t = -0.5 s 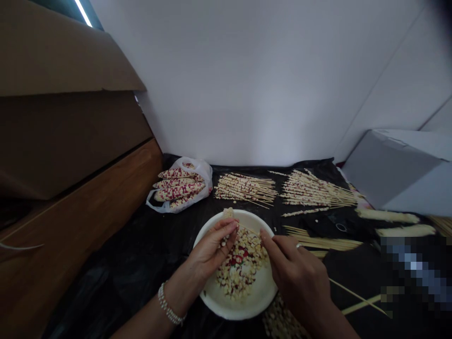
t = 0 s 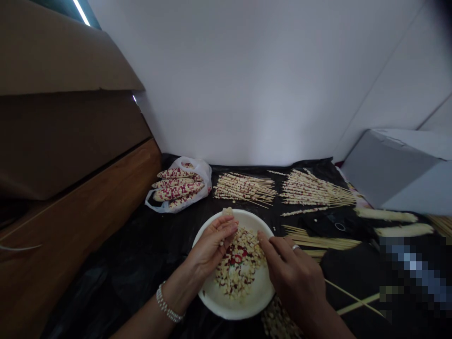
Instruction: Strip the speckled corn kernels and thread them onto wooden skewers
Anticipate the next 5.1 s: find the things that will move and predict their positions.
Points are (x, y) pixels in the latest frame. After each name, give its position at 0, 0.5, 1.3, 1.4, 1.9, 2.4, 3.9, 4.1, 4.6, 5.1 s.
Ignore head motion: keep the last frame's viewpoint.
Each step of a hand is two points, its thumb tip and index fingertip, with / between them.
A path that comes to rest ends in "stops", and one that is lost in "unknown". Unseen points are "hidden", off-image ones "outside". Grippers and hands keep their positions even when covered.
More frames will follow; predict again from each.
wooden skewer threaded with kernels: (328, 281) (330, 281) (332, 280) (332, 280) (334, 282) (334, 282) (257, 258) (252, 261) (253, 254) (252, 280)
handful of loose corn kernels: (223, 242) (222, 242) (223, 241) (223, 242) (223, 241) (226, 242) (240, 256) (241, 260) (240, 261) (223, 268)
left hand: (236, 227)/(232, 217) (237, 226)/(235, 219) (237, 227)/(235, 221) (237, 228)/(236, 222) (234, 223)/(233, 217) (234, 222)/(235, 218) (231, 221)/(255, 226) (232, 223)/(258, 228) (248, 237)/(253, 232) (235, 244)/(246, 250)
right hand: (274, 252)/(260, 234) (274, 250)/(260, 234) (275, 251)/(260, 234) (275, 252)/(260, 234) (275, 250)/(261, 233) (275, 251)/(261, 233) (258, 257)/(249, 245) (253, 260)/(244, 250) (261, 257)/(247, 238) (336, 273)/(326, 245)

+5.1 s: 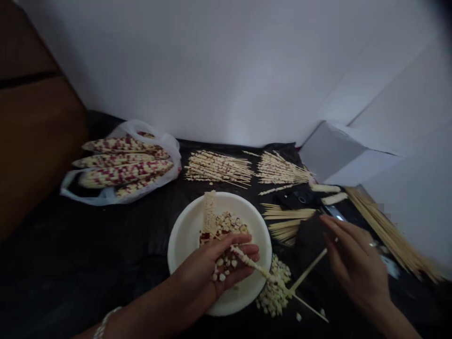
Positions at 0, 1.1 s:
wooden skewer threaded with kernels: (263, 271) (255, 285)
handful of loose corn kernels: (224, 266) (216, 278)
left hand: (237, 235)/(247, 237) (233, 246)/(243, 253)
right hand: (330, 242)/(326, 220) (376, 273)/(372, 245)

